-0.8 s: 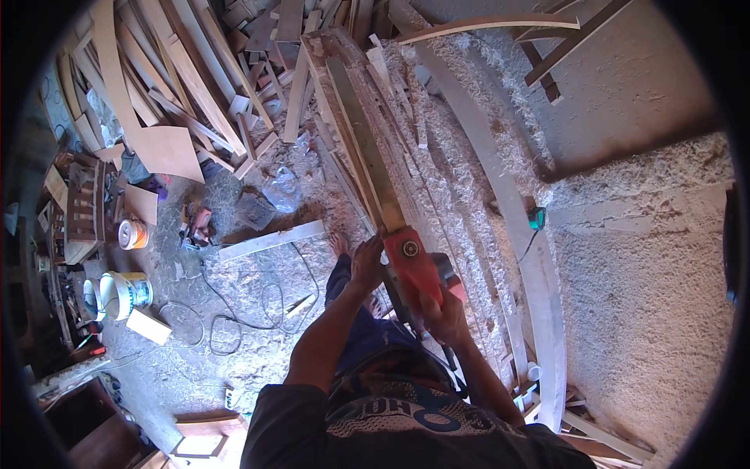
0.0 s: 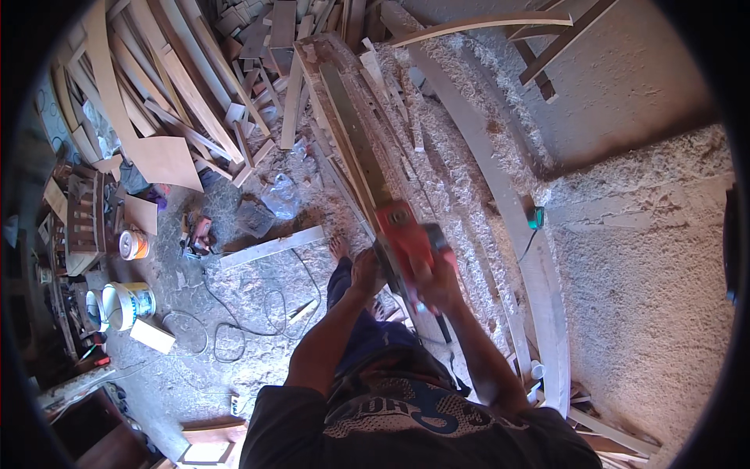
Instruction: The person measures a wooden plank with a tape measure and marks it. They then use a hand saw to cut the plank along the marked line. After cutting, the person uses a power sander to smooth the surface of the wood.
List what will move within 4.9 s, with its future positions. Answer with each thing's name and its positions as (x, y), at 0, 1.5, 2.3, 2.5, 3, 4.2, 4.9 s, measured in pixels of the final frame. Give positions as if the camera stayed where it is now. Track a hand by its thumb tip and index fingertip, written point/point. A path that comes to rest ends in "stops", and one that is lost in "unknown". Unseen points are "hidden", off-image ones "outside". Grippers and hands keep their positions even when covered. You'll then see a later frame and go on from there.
red electric planer: (411, 253) (334, 68) (338, 59) (337, 69) (337, 66) (334, 65) (376, 159)
long wooden plank: (361, 158) (358, 141) (359, 135) (360, 145) (360, 143) (357, 140) (354, 123)
left hand: (395, 269)/(386, 239) (423, 250)/(380, 224) (425, 253)/(381, 225) (421, 249)/(377, 222) (423, 252)/(380, 226) (422, 252)/(380, 225) (416, 264)/(398, 233)
right hand: (413, 255)/(417, 252) (325, 41)/(327, 62) (328, 34)/(328, 55) (326, 44)/(324, 61) (325, 40)/(325, 58) (323, 40)/(322, 56) (366, 145)/(374, 142)

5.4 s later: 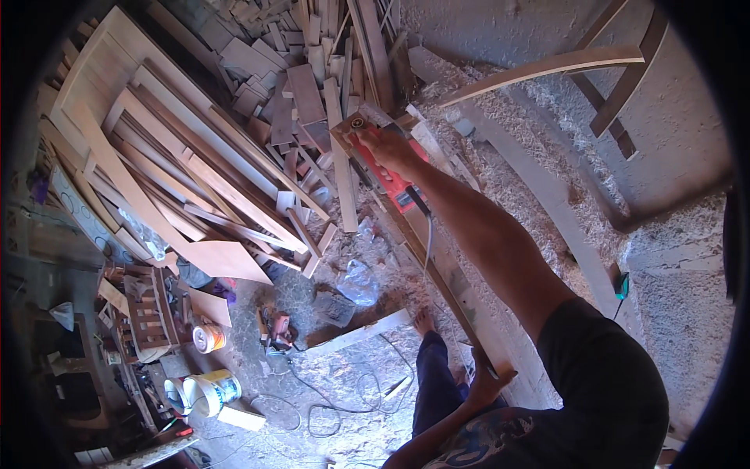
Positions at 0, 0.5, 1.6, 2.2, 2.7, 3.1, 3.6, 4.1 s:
red electric planer: (384, 164) (452, 277) (468, 299) (403, 202) (412, 186) (557, 397) (569, 417) (567, 418)
long wooden plank: (436, 258) (402, 203) (422, 230) (440, 270) (453, 263) (453, 263) (452, 274) (464, 289)
left hand: (514, 371)/(482, 340) (472, 352)/(469, 336) (488, 359)/(464, 336) (497, 364)/(471, 334) (479, 360)/(464, 336) (472, 331)/(445, 319) (501, 350)/(471, 329) (510, 349)/(478, 330)
right hand: (360, 138)/(366, 153) (445, 256)/(444, 259) (458, 289)/(458, 275) (379, 172)/(389, 185) (407, 182)/(406, 176) (570, 403)/(559, 401) (583, 423)/(572, 421) (576, 425)/(567, 419)

